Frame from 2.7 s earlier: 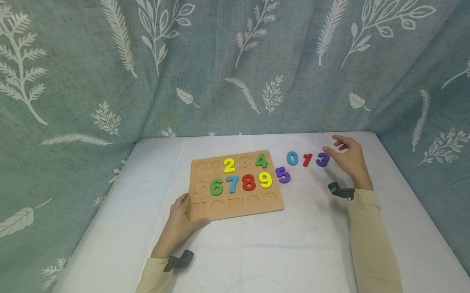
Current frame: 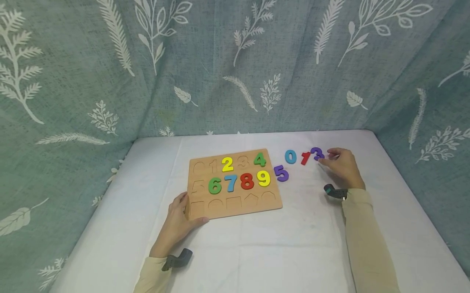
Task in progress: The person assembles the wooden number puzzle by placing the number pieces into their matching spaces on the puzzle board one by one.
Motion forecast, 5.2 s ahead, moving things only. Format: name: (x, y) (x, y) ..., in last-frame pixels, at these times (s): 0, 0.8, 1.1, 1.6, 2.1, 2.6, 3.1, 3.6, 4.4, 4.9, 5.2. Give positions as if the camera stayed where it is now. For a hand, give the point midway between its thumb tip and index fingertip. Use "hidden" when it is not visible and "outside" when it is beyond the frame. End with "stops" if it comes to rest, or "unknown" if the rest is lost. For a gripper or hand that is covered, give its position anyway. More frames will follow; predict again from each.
purple number 3 piece: (317, 154) (318, 154) (317, 153) (317, 153) (319, 156) (319, 151) (306, 149) (285, 147) (258, 150) (247, 155) (245, 158)
right hand: (314, 157) (308, 155) (309, 155) (305, 154) (308, 156) (307, 153) (293, 151) (274, 148) (247, 151) (236, 157) (233, 160)

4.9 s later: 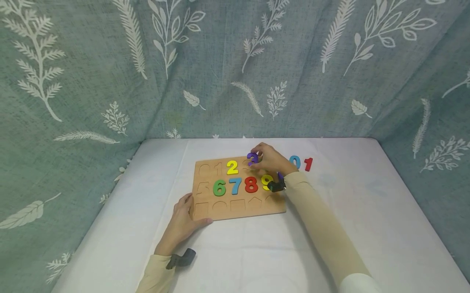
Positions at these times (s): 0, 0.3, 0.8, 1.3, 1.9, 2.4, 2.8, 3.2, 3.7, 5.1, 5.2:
right hand: (241, 160) (238, 164) (236, 166) (235, 166) (236, 166) (236, 166) (236, 166) (236, 164) (254, 146) (302, 161) (301, 162)

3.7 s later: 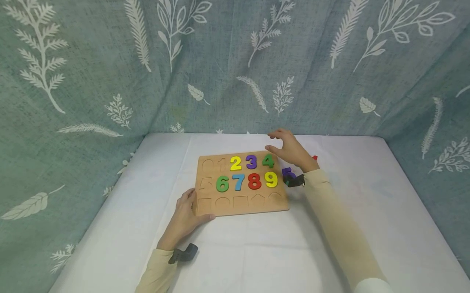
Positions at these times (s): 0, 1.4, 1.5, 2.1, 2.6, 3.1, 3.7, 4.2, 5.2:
red number 1 piece: (315, 158) (315, 158) (315, 158) (314, 162) (314, 162) (312, 159) (300, 154) (284, 150) (246, 148)
right hand: (258, 142) (306, 159) (305, 159) (303, 161) (303, 162) (301, 159) (290, 154) (274, 151) (236, 149)

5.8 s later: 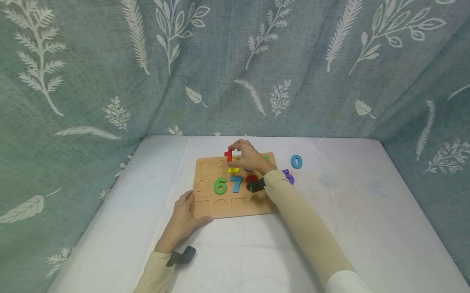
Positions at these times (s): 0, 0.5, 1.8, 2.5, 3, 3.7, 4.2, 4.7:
red number 1 piece: (228, 156) (222, 162) (220, 166) stops
right hand: (219, 157) (213, 163) (209, 167) (214, 153) (245, 142) (278, 163) (279, 173) (277, 178)

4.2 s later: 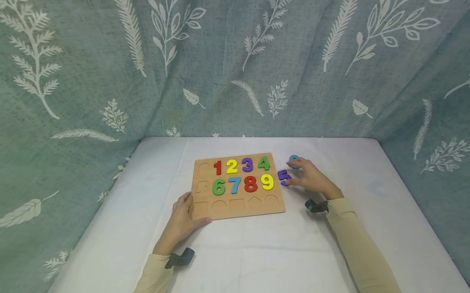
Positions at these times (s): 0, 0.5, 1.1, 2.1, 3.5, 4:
purple number 5 piece: (284, 177) (285, 177) (286, 178) (285, 176) (239, 166) (223, 168)
right hand: (277, 173) (275, 178) (275, 178) (273, 177) (228, 167) (212, 170)

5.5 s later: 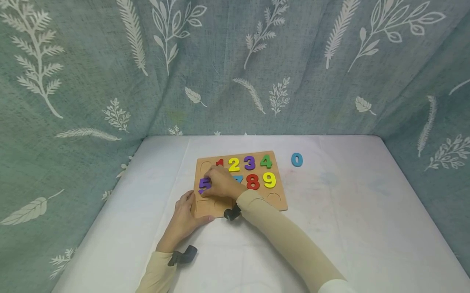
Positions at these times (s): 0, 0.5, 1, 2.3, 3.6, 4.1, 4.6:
right hand: (194, 187) (194, 185) (209, 157) (293, 148) (287, 158) stops

